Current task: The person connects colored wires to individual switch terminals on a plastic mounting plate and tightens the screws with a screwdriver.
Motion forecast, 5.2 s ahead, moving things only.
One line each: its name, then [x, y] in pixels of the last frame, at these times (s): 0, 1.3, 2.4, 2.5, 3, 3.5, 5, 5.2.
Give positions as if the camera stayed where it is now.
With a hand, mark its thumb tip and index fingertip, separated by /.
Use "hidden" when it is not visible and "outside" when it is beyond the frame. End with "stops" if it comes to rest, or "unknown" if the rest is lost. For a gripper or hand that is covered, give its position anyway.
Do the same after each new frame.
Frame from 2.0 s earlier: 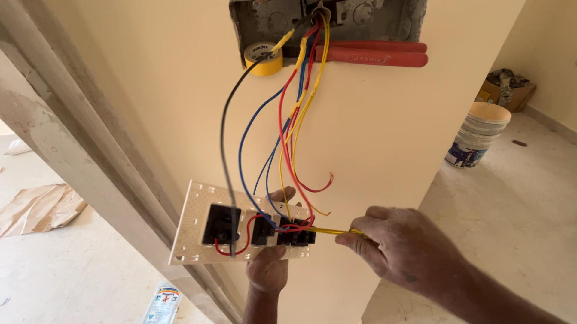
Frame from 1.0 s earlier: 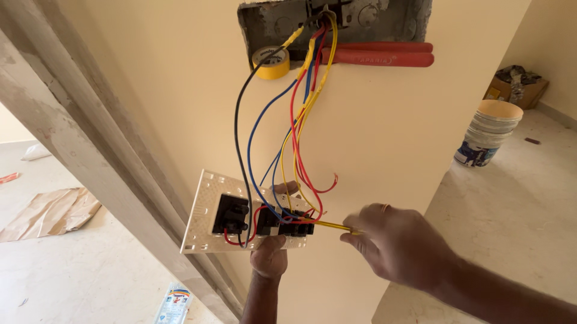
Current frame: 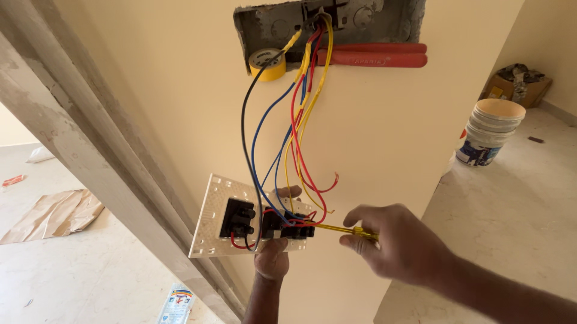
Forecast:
white plastic switch plate: [253, 221] [279, 250] [285, 248] [285, 247] [279, 236] [285, 234] [291, 241] [292, 239]
yellow screwdriver: [357, 231] [361, 230] [354, 227] [353, 226] [346, 211] [342, 209] [352, 211] [347, 214]
left hand: [280, 246]/[284, 198] [311, 269]/[312, 254] [316, 255]/[313, 239] [312, 251]/[311, 232] [314, 254]/[293, 206] [318, 254]/[298, 210] [324, 259]/[322, 235] [325, 259]/[327, 242]
right hand: [350, 234]/[357, 228] [351, 245]/[360, 231] [349, 239]/[356, 225] [345, 237]/[367, 226] [347, 225]/[346, 209] [334, 219]/[341, 211] [346, 223]/[348, 213] [348, 219]/[357, 211]

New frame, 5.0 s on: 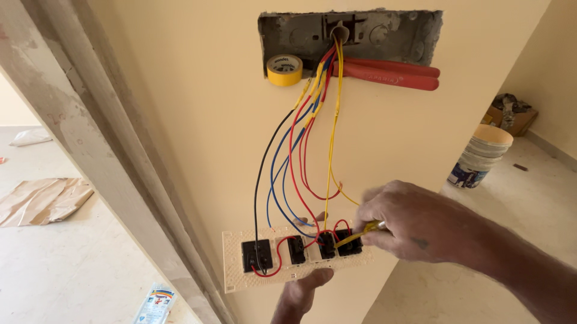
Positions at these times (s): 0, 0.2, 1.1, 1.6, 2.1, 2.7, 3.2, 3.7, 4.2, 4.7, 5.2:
yellow screwdriver: [367, 229] [360, 232] [362, 232] [368, 231] [357, 200] [388, 230] [378, 235] [367, 230] [368, 228] [364, 237] [352, 241]
yellow wire: [333, 148] [333, 148] [333, 148] [333, 148] [333, 148] [353, 150] [345, 153] [333, 151] [340, 147] [339, 152] [341, 153]
left hand: [327, 274]/[325, 249] [328, 274]/[329, 256] [333, 275]/[323, 239] [330, 276]/[317, 245] [340, 291]/[339, 269] [342, 260]/[325, 227] [342, 260]/[332, 229] [341, 258]/[335, 227] [342, 259]/[331, 225] [339, 263]/[343, 242] [339, 261]/[338, 243]
right hand: [361, 242]/[362, 231] [363, 237]/[370, 230] [355, 235]/[366, 222] [373, 242]/[370, 224] [352, 204]/[353, 180] [362, 238]/[360, 232] [352, 236]/[356, 235] [346, 234]/[351, 232] [347, 238]/[353, 239] [343, 234]/[348, 233] [339, 237]/[345, 236]

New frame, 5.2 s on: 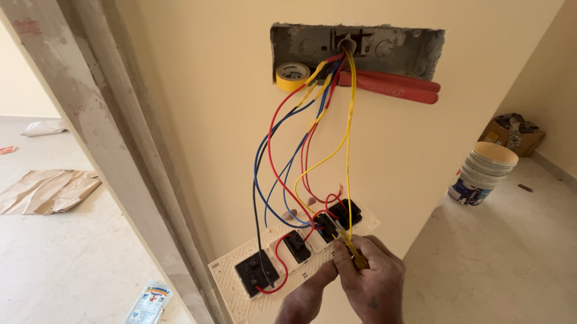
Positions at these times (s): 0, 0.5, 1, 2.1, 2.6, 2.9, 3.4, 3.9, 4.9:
white plastic switch plate: [295, 248] [297, 246] [302, 243] [294, 235] [288, 235] [290, 234] [288, 234] [287, 233] [292, 233]
yellow screwdriver: [352, 248] [360, 248] [361, 250] [355, 251] [399, 253] [389, 240] [377, 233] [373, 225] [363, 226]
left hand: [338, 268]/[338, 249] [340, 267]/[344, 252] [333, 262]/[340, 256] [324, 241]/[320, 228] [321, 240]/[306, 220] [323, 242]/[308, 221] [321, 241]/[308, 222] [320, 241]/[310, 224] [326, 241]/[319, 227]
right hand: [340, 243]/[346, 243] [342, 243]/[346, 241] [347, 242]/[351, 242] [337, 247]/[338, 239] [396, 262]/[397, 245] [382, 244]/[388, 235] [369, 238]/[375, 231] [366, 232]/[371, 224] [359, 239]/[380, 230]

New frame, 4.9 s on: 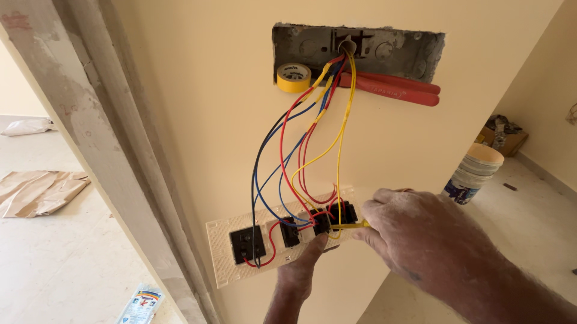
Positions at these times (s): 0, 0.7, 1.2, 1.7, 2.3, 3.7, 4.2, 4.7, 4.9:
yellow screwdriver: [362, 225] [362, 228] [353, 226] [360, 223] [360, 230] [371, 235] [367, 238] [364, 238] [355, 243]
left hand: [323, 240]/[317, 227] [327, 242]/[319, 226] [326, 241]/[320, 226] [324, 240]/[318, 226] [322, 239]/[318, 226] [319, 244]/[318, 238] [322, 249]/[319, 237] [326, 251]/[323, 242] [324, 250]/[323, 243]
right hand: [359, 238]/[379, 229] [357, 243]/[371, 230] [366, 238]/[389, 229] [363, 239]/[382, 219] [369, 246]/[375, 225] [372, 248]/[384, 234] [368, 244]/[385, 248] [370, 241]/[388, 245] [374, 259]/[378, 243]

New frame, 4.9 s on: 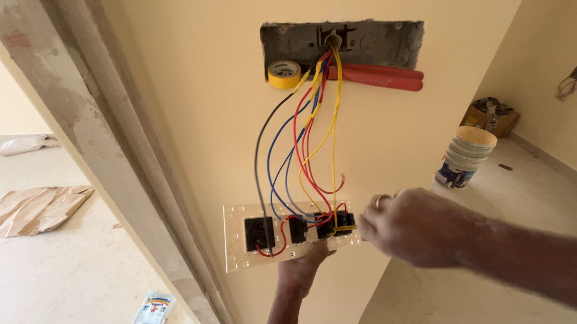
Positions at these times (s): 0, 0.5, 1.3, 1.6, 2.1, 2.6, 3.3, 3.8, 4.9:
white plastic switch plate: [292, 232] [296, 231] [300, 228] [306, 224] [303, 224] [322, 223] stops
yellow screwdriver: [353, 228] [359, 228] [376, 132] [359, 140] [360, 162] [390, 204] [394, 222] [365, 258] [386, 251]
pair of red wires: [306, 157] [306, 157] [306, 157] [306, 157] [337, 140] [346, 151] [339, 157] [341, 160] [339, 164]
left hand: [326, 239]/[324, 233] [330, 242]/[327, 234] [321, 236]/[318, 224] [312, 231]/[324, 235] [300, 230]/[307, 234] [357, 231]/[351, 224] [332, 212]/[326, 212] [347, 231]/[345, 233] [345, 237]/[341, 234]
right hand: [373, 241]/[376, 225] [363, 225]/[384, 227] [358, 149]/[354, 163] [337, 156]/[338, 151] [349, 169]/[348, 171] [366, 209]/[371, 209] [366, 224]/[364, 224] [352, 245]/[354, 237] [363, 246]/[349, 261]

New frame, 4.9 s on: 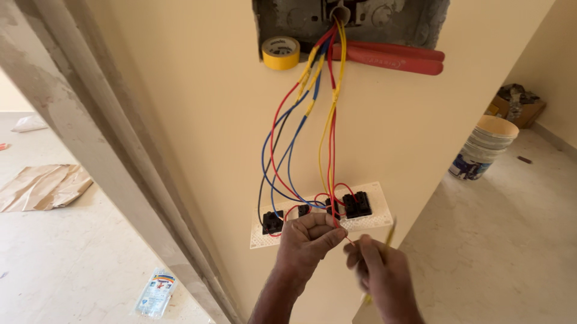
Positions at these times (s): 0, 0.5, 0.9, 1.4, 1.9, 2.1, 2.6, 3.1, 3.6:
yellow screwdriver: [386, 245] [379, 246] [371, 253] [359, 263] [368, 256] [387, 248] [391, 257] [386, 252] [385, 242]
right hand: [362, 239]/[347, 254] [351, 238]/[344, 249] [350, 237]/[346, 241] [351, 238]/[355, 239] [351, 237]/[355, 232] [351, 239]/[347, 241] [359, 244]/[350, 237] [347, 240]/[351, 233] [353, 232]/[354, 236]

